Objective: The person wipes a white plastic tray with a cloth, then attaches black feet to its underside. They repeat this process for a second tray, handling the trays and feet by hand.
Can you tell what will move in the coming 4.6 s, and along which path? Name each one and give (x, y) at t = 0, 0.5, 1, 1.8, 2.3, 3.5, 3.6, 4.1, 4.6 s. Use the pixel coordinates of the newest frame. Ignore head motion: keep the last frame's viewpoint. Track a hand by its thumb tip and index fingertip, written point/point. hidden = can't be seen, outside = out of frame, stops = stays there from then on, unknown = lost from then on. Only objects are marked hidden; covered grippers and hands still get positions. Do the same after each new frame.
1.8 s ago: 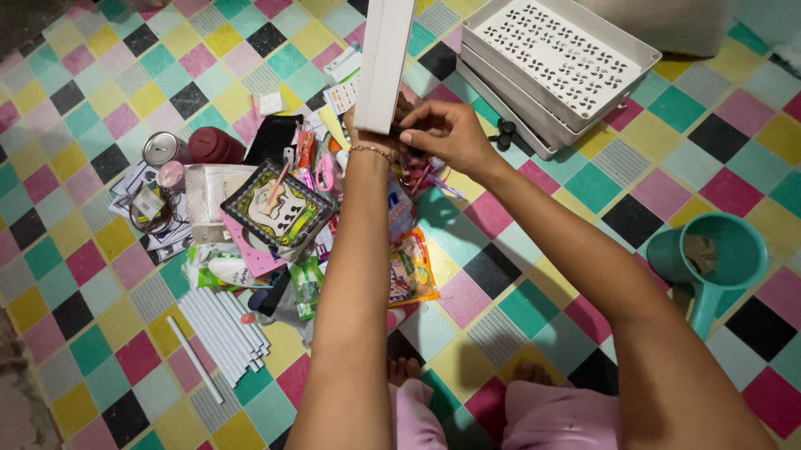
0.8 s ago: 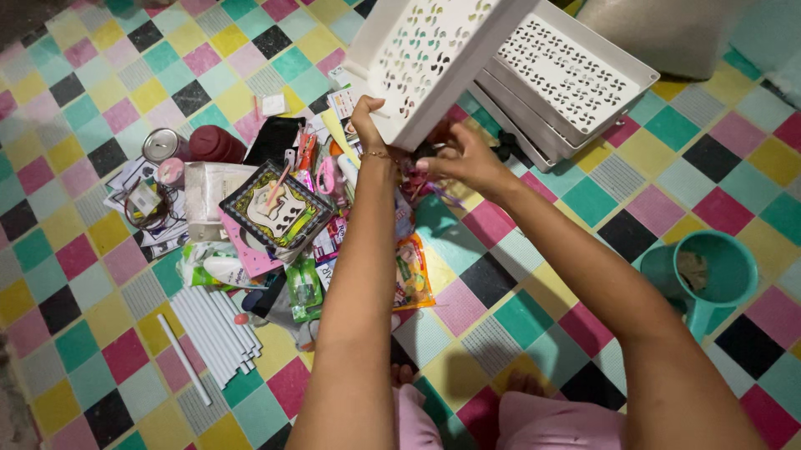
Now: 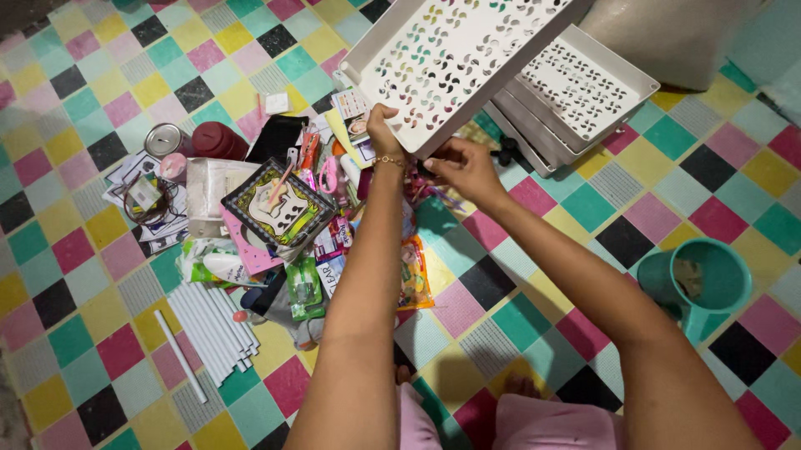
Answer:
white perforated plastic tray: (457, 56) (471, 50) (456, 51) (393, 80) (386, 85) (362, 77) (365, 77) (409, 74) (443, 67)
black caster wheel: (425, 166) (432, 162) (429, 161) (379, 171) (371, 175) (353, 182) (352, 184) (373, 196) (405, 197)
black caster wheel: (507, 144) (507, 144) (507, 144) (507, 144) (471, 134) (488, 99) (499, 78) (526, 53) (595, 79)
left hand: (389, 111)/(395, 107) (403, 107)/(399, 94) (394, 102)/(392, 95) (340, 113)/(348, 102) (331, 122)/(340, 106) (310, 133)/(323, 116) (310, 134)/(323, 115) (340, 148)/(351, 134) (365, 143)/(377, 140)
right hand: (429, 165)/(428, 154) (430, 141)/(432, 145) (433, 135)/(426, 148) (503, 119)/(489, 132) (478, 144)/(474, 134) (497, 106)/(481, 100) (505, 82)/(485, 79) (486, 30)/(493, 30) (500, 30)/(533, 10)

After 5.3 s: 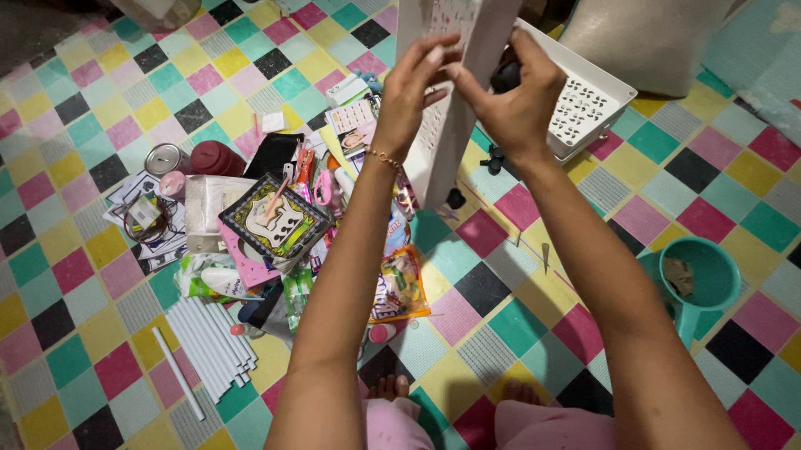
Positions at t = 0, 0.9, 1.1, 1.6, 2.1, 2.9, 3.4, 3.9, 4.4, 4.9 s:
white perforated plastic tray: (448, 94) (474, 142) (471, 144) (467, 139) (471, 140) (460, 129) (453, 122) (452, 135) (465, 155) (465, 188)
black caster wheel: (454, 198) (478, 260) (473, 258) (463, 252) (465, 254) (444, 238) (441, 226) (459, 233) (466, 256) (499, 263)
black caster wheel: (506, 76) (473, 72) (468, 73) (453, 88) (452, 90) (433, 111) (429, 123) (406, 139) (395, 155) (393, 221)
left hand: (431, 61)/(447, 47) (403, 74)/(421, 70) (407, 79)/(423, 75) (408, 81)/(424, 72) (416, 90)/(432, 77) (415, 89)/(420, 80) (414, 94)/(415, 87) (381, 112)/(385, 113) (382, 125)/(394, 122) (429, 114)/(431, 116)
right hand: (454, 65)/(482, 44) (471, 76)/(471, 52) (464, 84)/(475, 56) (441, 101)/(456, 71) (437, 107)/(452, 80) (431, 124)/(440, 96) (426, 127)/(436, 112) (472, 88)/(476, 71) (505, 70)/(495, 90) (459, 123)/(452, 104)

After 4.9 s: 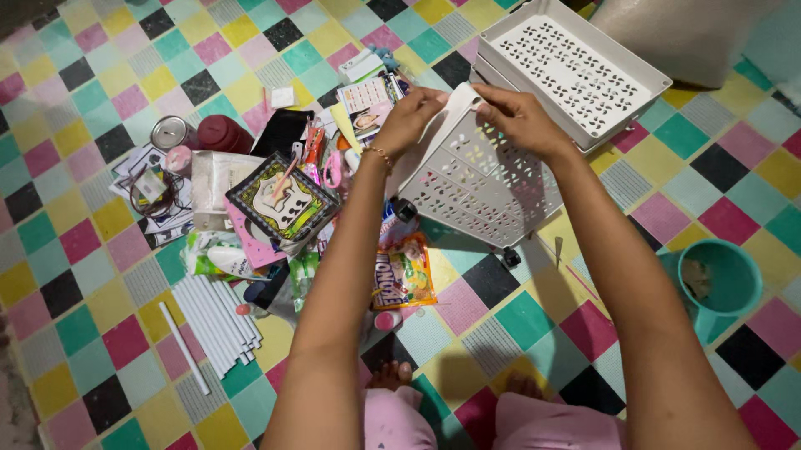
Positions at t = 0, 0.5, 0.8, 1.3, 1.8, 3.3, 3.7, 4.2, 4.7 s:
white perforated plastic tray: (478, 177) (462, 191) (453, 201) (452, 212) (451, 213) (462, 178) (458, 178) (449, 175) (459, 170)
black caster wheel: (509, 257) (489, 269) (494, 280) (502, 298) (504, 296) (506, 232) (501, 228) (491, 220) (501, 212)
black caster wheel: (402, 209) (383, 225) (372, 228) (376, 234) (377, 235) (419, 232) stops
black caster wheel: hidden (509, 149) (508, 149) (504, 152) (502, 159) (474, 121) (469, 119) (468, 116) (460, 117)
left hand: (445, 97)/(446, 99) (435, 110)/(439, 133) (420, 118)/(423, 141) (414, 131)/(416, 152) (414, 133)/(417, 156) (427, 106)/(437, 125) (433, 106)/(437, 121) (436, 101)/(439, 113) (423, 103)/(432, 124)
right hand: (478, 109)/(470, 88) (491, 95)/(482, 94) (513, 135)/(511, 134) (502, 167)/(506, 144) (500, 169)/(510, 153) (469, 138)/(472, 107) (460, 141)/(463, 101) (451, 133)/(469, 98) (472, 99)/(465, 94)

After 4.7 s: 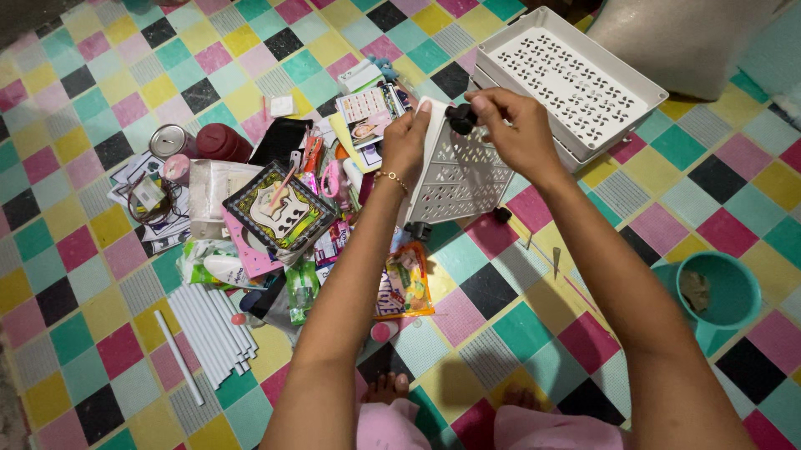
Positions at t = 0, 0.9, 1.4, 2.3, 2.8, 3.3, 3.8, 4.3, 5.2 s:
white perforated plastic tray: (461, 172) (459, 169) (464, 150) (474, 200) (449, 212) (441, 221) (439, 219) (438, 216) (453, 207)
black caster wheel: (502, 215) (543, 202) (569, 179) (546, 179) (535, 179) (519, 190) (515, 184) (514, 179) hidden
black caster wheel: (419, 230) (396, 244) (403, 241) (478, 300) (445, 307) (436, 315) (439, 309) (439, 306) (464, 299)
black caster wheel: (462, 119) (385, 145) (360, 154) (397, 284) hidden hidden hidden hidden (389, 310)
black caster wheel: hidden hidden hidden hidden hidden (510, 144) (512, 151) (517, 168) (493, 109)
left hand: (426, 105)/(434, 126) (362, 130)/(385, 132) (343, 136)/(363, 131) (450, 147)/(449, 164) (429, 133)/(435, 145) (424, 148)/(422, 171) (421, 144)/(424, 167) (421, 139)/(423, 165) (430, 127)/(437, 148)
right hand: (475, 101)/(467, 96) (545, 109)/(560, 97) (564, 100)/(554, 100) (520, 118)/(517, 113) (513, 110)/(496, 128) (520, 156)/(509, 139) (515, 170)/(504, 159) (517, 178)/(525, 160) (488, 115)/(488, 96)

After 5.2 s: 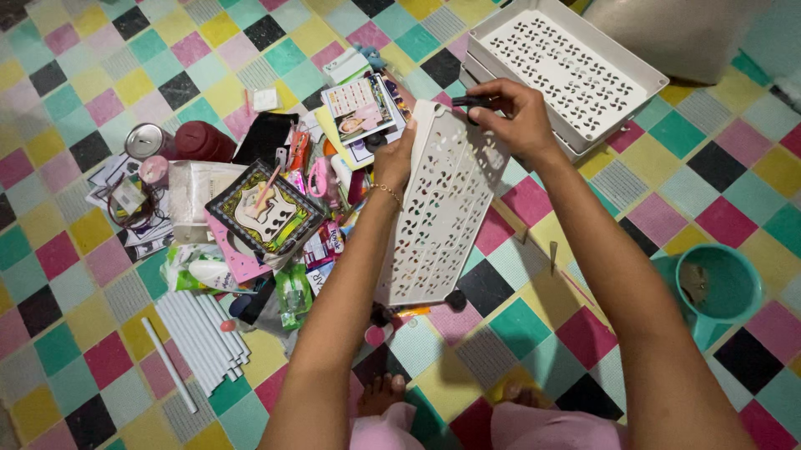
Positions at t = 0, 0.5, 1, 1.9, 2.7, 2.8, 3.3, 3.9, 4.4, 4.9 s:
white perforated plastic tray: (441, 206) (439, 198) (432, 168) (431, 161) (411, 163) (409, 164) (409, 166) (412, 165) (406, 168) (436, 174)
black caster wheel: (456, 300) (461, 287) (441, 245) (440, 247) hidden hidden hidden (415, 249) (417, 253) (420, 256)
black caster wheel: (380, 315) (405, 312) (406, 293) (405, 299) hidden hidden hidden hidden hidden hidden
black caster wheel: (477, 105) (476, 104) (480, 99) (473, 90) (485, 95) (483, 97) (483, 99) (481, 100) (482, 104) (496, 130)
left hand: (413, 125)/(421, 146) (419, 114)/(429, 141) (424, 107)/(417, 148) (425, 97)/(419, 133) (439, 99)/(420, 133) (439, 100)/(419, 132) (440, 102)/(419, 128) (434, 101)/(417, 133) (438, 104)/(417, 132) (450, 110)/(430, 147)
right hand: (472, 113)/(471, 93) (465, 113)/(466, 91) (470, 114)/(482, 86) (480, 109)/(492, 72) (478, 110)/(484, 78) (478, 113)/(483, 79) (480, 113)/(482, 83) (474, 114)/(479, 85) (476, 118)/(481, 89) (506, 116)/(487, 69)

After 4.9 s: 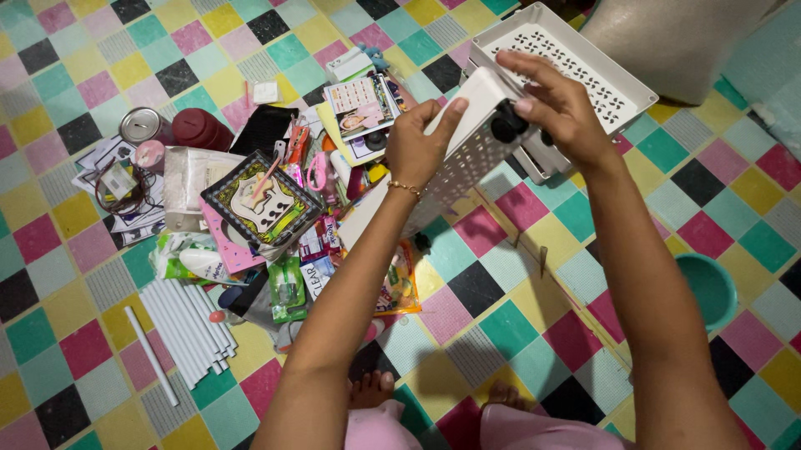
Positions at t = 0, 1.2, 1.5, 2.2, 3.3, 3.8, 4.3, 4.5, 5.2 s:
white perforated plastic tray: (444, 162) (461, 154) (482, 148) (478, 165) (487, 182) (504, 228) (528, 263) (537, 277) (573, 282)
black caster wheel: hidden (561, 138) (579, 149) (581, 208) hidden hidden hidden hidden hidden
black caster wheel: (422, 243) (424, 231) (438, 206) hidden hidden hidden hidden hidden hidden
black caster wheel: (507, 124) (497, 136) (486, 160) (497, 255) hidden hidden hidden hidden hidden
left hand: (463, 101)/(439, 137) (455, 109)/(422, 140) (448, 113)/(419, 143) (473, 178)/(469, 183) (392, 163)/(383, 168) (427, 180)/(429, 182) (468, 204)/(457, 208) (474, 216)/(464, 221) (508, 230)/(494, 231)
right hand: (519, 109)/(503, 64) (560, 85)/(552, 67) (594, 109)/(556, 132) (581, 187)/(557, 154) (581, 194)/(570, 166) (596, 238)/(591, 234) (638, 266)/(640, 254) (666, 287)/(665, 272) (680, 334)/(687, 325)

